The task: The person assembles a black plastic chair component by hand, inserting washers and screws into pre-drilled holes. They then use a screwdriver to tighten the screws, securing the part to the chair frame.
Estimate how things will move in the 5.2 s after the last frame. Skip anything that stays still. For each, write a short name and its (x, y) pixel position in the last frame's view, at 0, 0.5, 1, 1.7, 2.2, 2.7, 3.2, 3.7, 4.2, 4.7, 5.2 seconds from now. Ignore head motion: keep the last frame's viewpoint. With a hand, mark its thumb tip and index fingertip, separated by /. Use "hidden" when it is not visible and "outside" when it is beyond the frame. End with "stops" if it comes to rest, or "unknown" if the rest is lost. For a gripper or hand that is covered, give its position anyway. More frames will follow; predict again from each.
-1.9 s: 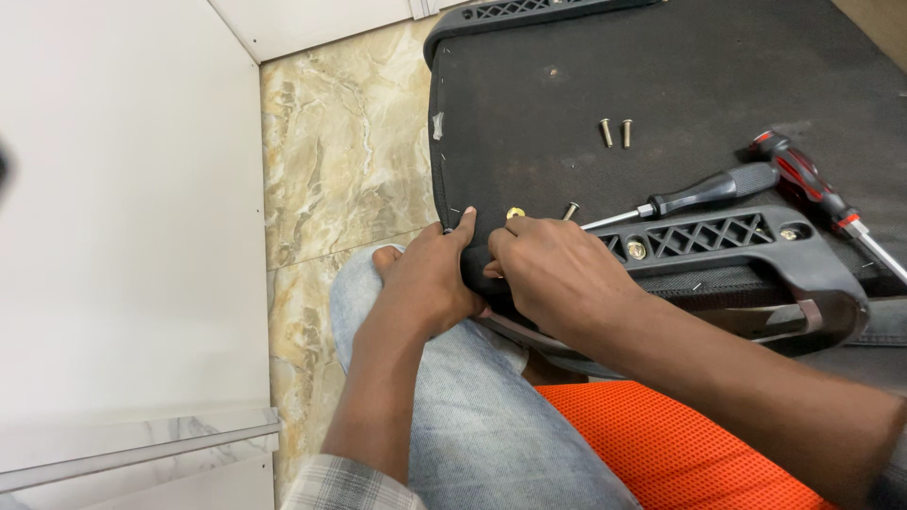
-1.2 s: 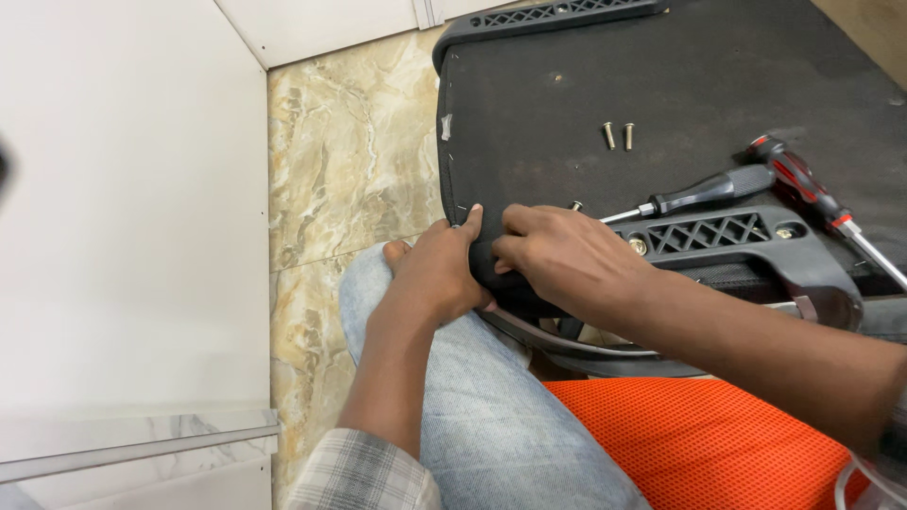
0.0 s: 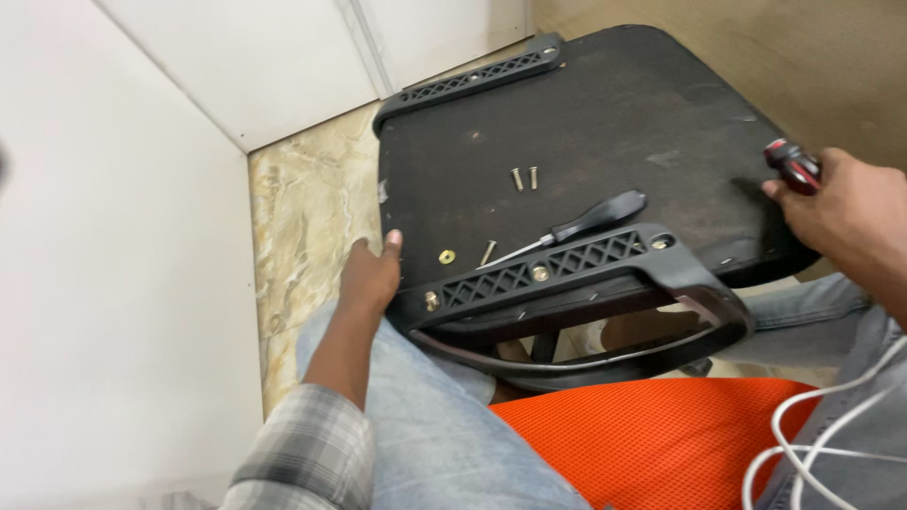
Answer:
black chair seat with armrests: (581, 170) (573, 171) (576, 159) (575, 162) (570, 166) (572, 163) (579, 175) (546, 175) stops
red and black screwdriver: (805, 178) (790, 189) (806, 213) (819, 209) (799, 219) (822, 219) (849, 192) (774, 165) (585, 223) (403, 187) (394, 199)
metal screw with washer: (431, 300) (431, 300) (431, 300) (431, 300) (431, 300) (431, 300) (431, 300) (429, 280) (426, 281) stops
left hand: (394, 229)/(358, 237) (420, 245)/(393, 261) (418, 234)/(386, 248) (414, 229)/(393, 231) (422, 228)/(395, 235) (454, 325)/(420, 233) (469, 325)/(447, 250) (455, 279)/(443, 270) (437, 276)/(424, 272) (436, 279)/(426, 265) (435, 283)/(439, 266)
right hand: (762, 189)/(809, 183) (738, 190)/(770, 209) (757, 219)/(791, 242) (773, 212)/(804, 225) (761, 232)/(800, 247) (769, 220)/(809, 248) (795, 207)/(825, 227) (733, 167)/(767, 168) (548, 210)/(560, 215) (421, 178)/(417, 89) (405, 187)/(396, 105)

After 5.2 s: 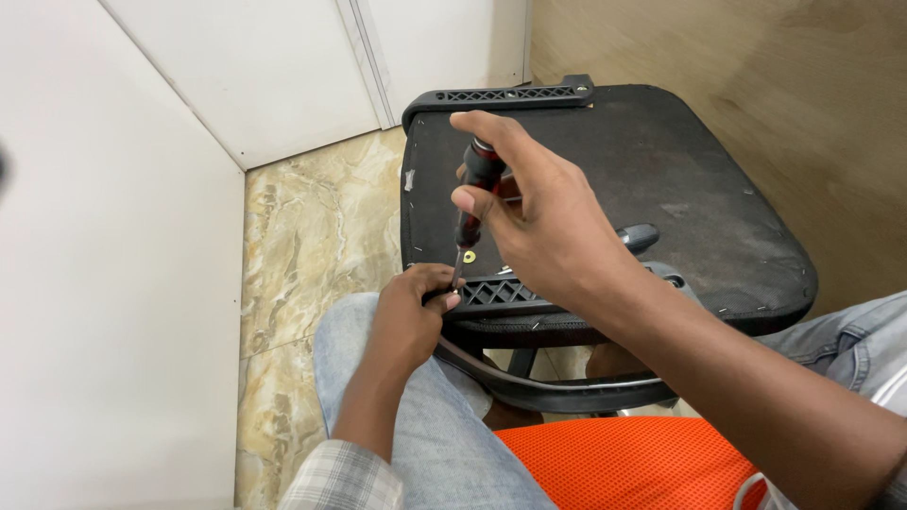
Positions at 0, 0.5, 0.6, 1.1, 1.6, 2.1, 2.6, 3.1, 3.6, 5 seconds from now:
red and black screwdriver: (473, 198) (464, 207) (467, 210) (441, 223) (427, 206) (439, 215) (445, 215) (434, 235) (442, 211) (431, 223)
right hand: (458, 195)/(457, 119) (459, 189)/(435, 111) (457, 187)/(439, 110) (430, 198)/(390, 102) (420, 211)/(399, 104) (419, 227)/(399, 151) (417, 214)/(399, 109) (424, 237)/(385, 161) (431, 226)/(409, 130) (419, 238)/(371, 151)

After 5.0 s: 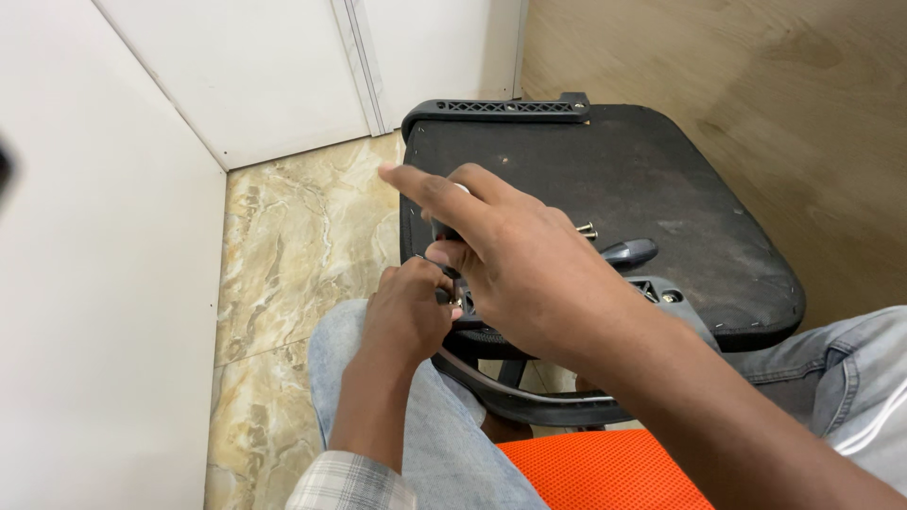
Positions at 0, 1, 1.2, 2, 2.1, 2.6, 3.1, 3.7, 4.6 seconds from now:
red and black screwdriver: (446, 234) (439, 241) (451, 234) (437, 234) (437, 246) (436, 245) (439, 231) (454, 220) (453, 214)
left hand: (460, 316)/(455, 292) (467, 314)/(454, 274) (464, 300)/(453, 286) (462, 302)/(460, 262) (460, 306)/(467, 278) (460, 305)/(467, 275) (463, 301)/(445, 287) (476, 301)/(451, 275) (474, 252)/(464, 220)
right hand: (435, 248)/(389, 161) (440, 263)/(394, 157) (442, 255)/(418, 133) (445, 250)/(382, 163) (437, 277)/(395, 180) (449, 268)/(377, 173) (432, 250)/(393, 143) (453, 245)/(413, 160) (463, 225)/(418, 166)

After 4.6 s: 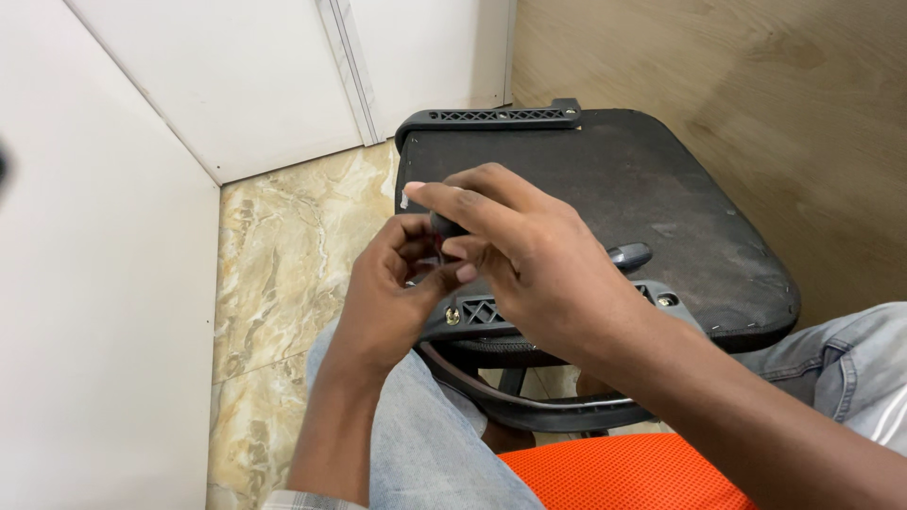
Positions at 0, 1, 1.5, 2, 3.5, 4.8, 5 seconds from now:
red and black screwdriver: (444, 234) (450, 243) (442, 255) (440, 259) (444, 255) (468, 244) (475, 240)
left hand: (467, 268)/(455, 236) (445, 286)/(447, 256) (458, 319)/(452, 311) (450, 317)/(452, 307) (448, 316)/(445, 308) (461, 317)/(451, 307) (460, 317)/(449, 303)
right hand: (454, 244)/(408, 187) (451, 258)/(405, 186) (437, 258)/(383, 185) (433, 259)/(375, 176) (440, 271)/(391, 166) (466, 255)/(435, 165) (467, 253)/(446, 145)

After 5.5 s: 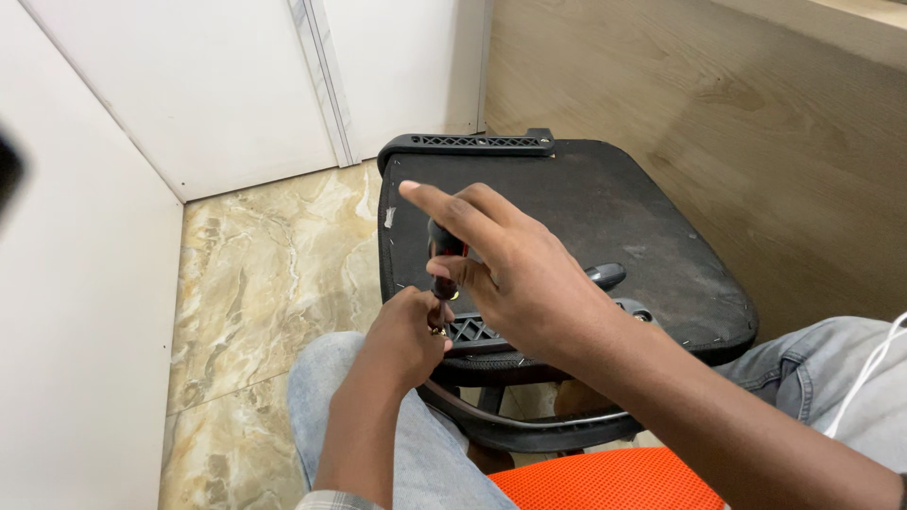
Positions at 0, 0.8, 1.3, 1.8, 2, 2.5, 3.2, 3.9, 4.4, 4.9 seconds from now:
red and black screwdriver: (445, 259) (429, 267) (419, 282) (430, 264) (431, 263) (430, 273) (427, 274) (428, 271) stops
left hand: (447, 338)/(445, 317) (452, 334)/(449, 301) (446, 335)/(447, 299) (432, 321)/(447, 302) (441, 337)/(428, 330) (438, 327)/(445, 311) (450, 333)/(450, 321) (441, 329)/(443, 327) (448, 333)/(440, 318) (440, 330)/(442, 313)
right hand: (454, 257)/(407, 181) (433, 292)/(379, 210) (417, 307)/(366, 226) (427, 289)/(380, 208) (438, 284)/(396, 188) (422, 295)/(367, 212) (418, 301)/(368, 214) (418, 298)/(383, 188) (436, 290)/(386, 200) (428, 289)/(378, 201)

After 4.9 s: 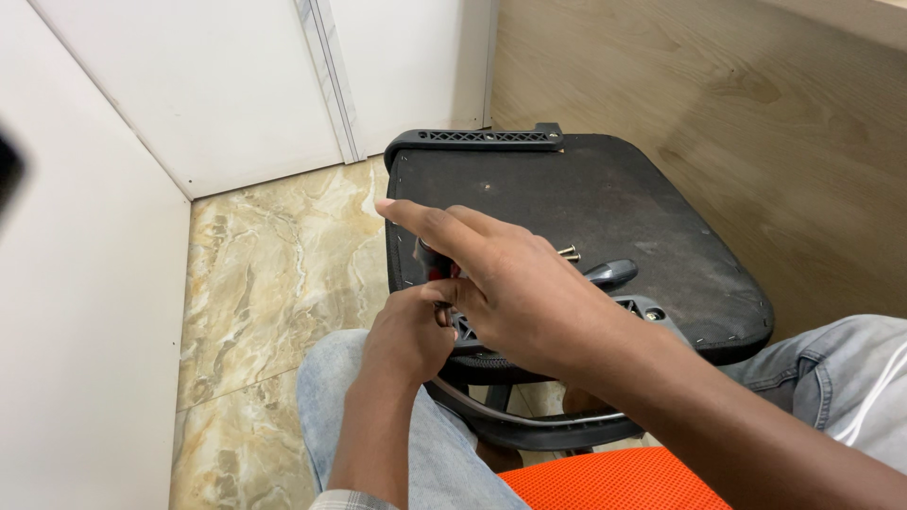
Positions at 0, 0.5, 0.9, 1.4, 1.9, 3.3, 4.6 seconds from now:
right hand: (435, 288)/(385, 199) (433, 297)/(382, 193) (431, 293)/(381, 193) (446, 287)/(384, 200) (426, 296)/(378, 192) (440, 286)/(371, 192) (446, 280)/(390, 178)

